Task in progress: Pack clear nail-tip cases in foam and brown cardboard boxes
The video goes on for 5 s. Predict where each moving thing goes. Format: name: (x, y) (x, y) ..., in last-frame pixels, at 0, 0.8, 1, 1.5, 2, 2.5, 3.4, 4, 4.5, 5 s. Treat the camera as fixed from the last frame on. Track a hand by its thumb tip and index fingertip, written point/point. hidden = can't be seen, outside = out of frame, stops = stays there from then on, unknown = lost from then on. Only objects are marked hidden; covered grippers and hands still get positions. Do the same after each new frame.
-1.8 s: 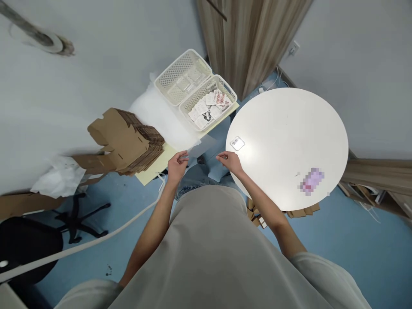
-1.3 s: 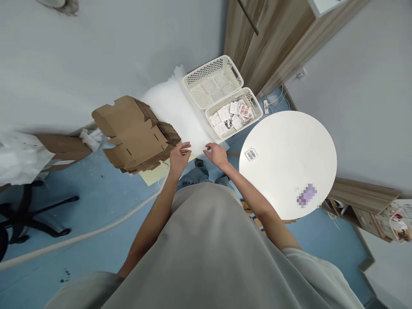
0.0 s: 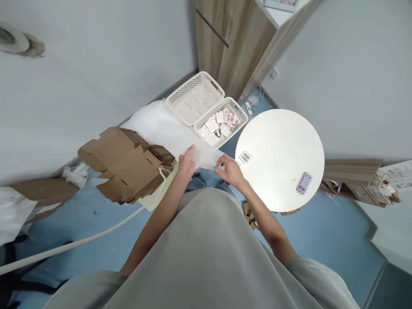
clear nail-tip case: (245, 157) (245, 157) (245, 157) (245, 157) (245, 157) (248, 156) (259, 177) (254, 175) stops
white foam sheet: (183, 142) (264, 166) (273, 167) (272, 158) (263, 159) (262, 163) (269, 167) (264, 159) (263, 154) (264, 153)
left hand: (196, 143)/(196, 146) (284, 170)/(282, 167) (286, 171)/(285, 166) (271, 171)/(263, 169) (251, 171)/(248, 172) (250, 160)/(250, 153) (256, 181)/(262, 175) (253, 173)/(255, 169) (250, 174)/(248, 174) (249, 173)/(249, 175)
right hand: (218, 167)/(217, 167) (287, 170)/(276, 165) (296, 175)/(290, 166) (286, 166)/(284, 162) (276, 165)/(275, 166) (265, 187)/(266, 187) (271, 191)/(269, 192) (256, 180)/(254, 181) (256, 178)/(255, 179) (258, 179)/(258, 181)

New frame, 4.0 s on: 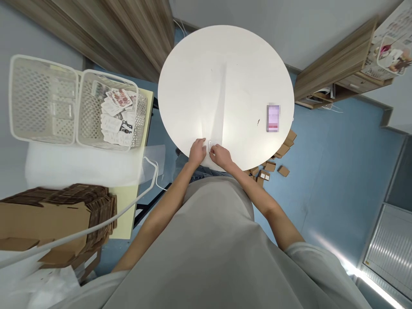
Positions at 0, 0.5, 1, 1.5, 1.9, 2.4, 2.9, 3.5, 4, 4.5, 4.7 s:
white foam sheet: (214, 120) (210, 115) (210, 113) (210, 112) (210, 113) (213, 113) (208, 111) (206, 110) (206, 111) (209, 123) (208, 121)
left hand: (206, 146)/(207, 139) (206, 147)/(205, 149) (204, 148)/(205, 149) (208, 147)/(213, 146) (216, 162)/(216, 146) (209, 152)/(213, 146) (211, 144)/(208, 140) (204, 135)/(204, 138) (207, 142)/(210, 130) (209, 155)/(208, 143) (206, 142)/(204, 144)
right hand: (211, 152)/(211, 154) (212, 150)/(213, 150) (218, 147)/(219, 149) (218, 147)/(220, 148) (219, 147)/(219, 146) (221, 149)/(217, 142) (217, 139)/(217, 139) (217, 133)/(214, 131) (217, 141)/(210, 133) (215, 153)/(213, 144) (216, 142)/(215, 142)

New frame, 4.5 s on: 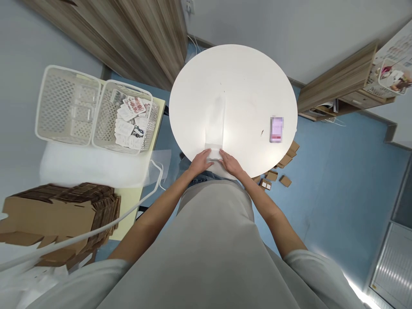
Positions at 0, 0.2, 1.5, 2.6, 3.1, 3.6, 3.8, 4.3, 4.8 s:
white foam sheet: (215, 131) (214, 130) (213, 143) (212, 148) (212, 143) (210, 143) (213, 140) (218, 135) (189, 121)
left hand: (213, 162)/(212, 150) (211, 149)/(209, 151) (211, 160)/(211, 152) (210, 164)/(210, 154) (207, 147)/(206, 151) (203, 149)/(207, 147) (212, 144)/(214, 143) (213, 144)/(214, 136) (184, 131)/(184, 120)
right hand: (219, 160)/(217, 152) (220, 150)/(219, 149) (218, 160)/(217, 153) (216, 164)/(215, 155) (217, 142)/(217, 137) (210, 151)/(214, 144) (215, 145)/(215, 148) (224, 141)/(225, 135) (195, 127)/(196, 123)

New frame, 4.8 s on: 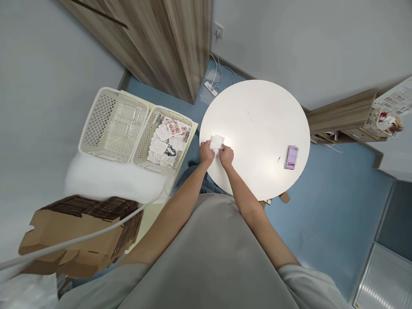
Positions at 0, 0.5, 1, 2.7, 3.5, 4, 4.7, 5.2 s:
brown cardboard box: (68, 233) (68, 233) (68, 233) (1, 304) (252, 160) (248, 167) stops
left hand: (211, 151)/(212, 141) (198, 177)/(199, 171) (146, 227)/(141, 217) outside (237, 181)/(247, 179) (235, 181)/(242, 178) (229, 179)/(233, 168) (231, 176)/(233, 163)
right hand: (222, 149)/(221, 144) (224, 170)/(221, 164) (201, 194)/(197, 186) unknown

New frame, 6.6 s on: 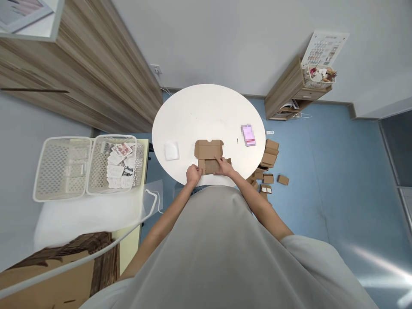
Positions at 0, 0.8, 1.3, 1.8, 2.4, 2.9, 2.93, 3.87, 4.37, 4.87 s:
white foam sheet: (171, 151) (171, 151) (171, 151) (171, 151) (172, 151) (184, 151) (185, 151) (211, 167) stops
left hand: (201, 168)/(199, 169) (199, 171)/(200, 169) (199, 171)/(200, 169) (200, 170)/(200, 170) (175, 156)/(165, 154) (179, 154)/(175, 152) (181, 155)/(177, 153) (206, 165)/(205, 160) (201, 156)/(195, 151) (199, 152)/(196, 147)
right hand: (214, 174)/(215, 156) (232, 165)/(232, 165) (219, 165)/(221, 166) (223, 165)/(224, 167) (224, 166)/(225, 171) (218, 162)/(218, 160) (216, 161)/(216, 158) (217, 164)/(213, 164) (218, 155)/(220, 153) (218, 150)/(220, 146)

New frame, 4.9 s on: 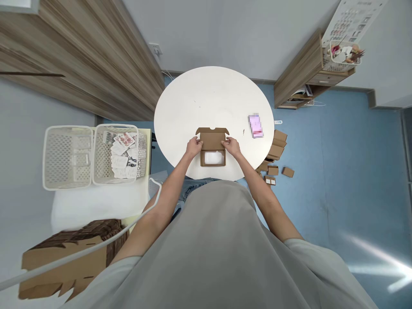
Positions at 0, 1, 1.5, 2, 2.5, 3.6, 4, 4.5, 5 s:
brown cardboard box: (213, 148) (214, 156) (213, 157) (212, 157) (214, 159) (215, 165) (215, 171) (227, 179) (252, 172)
left hand: (203, 143)/(200, 137) (205, 168)/(202, 155) unknown
right hand: (222, 141)/(225, 137) (224, 167)/(225, 156) (225, 166)/(224, 164) (224, 164)/(223, 158) (226, 158)/(225, 155) (227, 168)/(227, 161) (225, 178)/(225, 175) (238, 190)/(239, 186) (263, 183)/(264, 182)

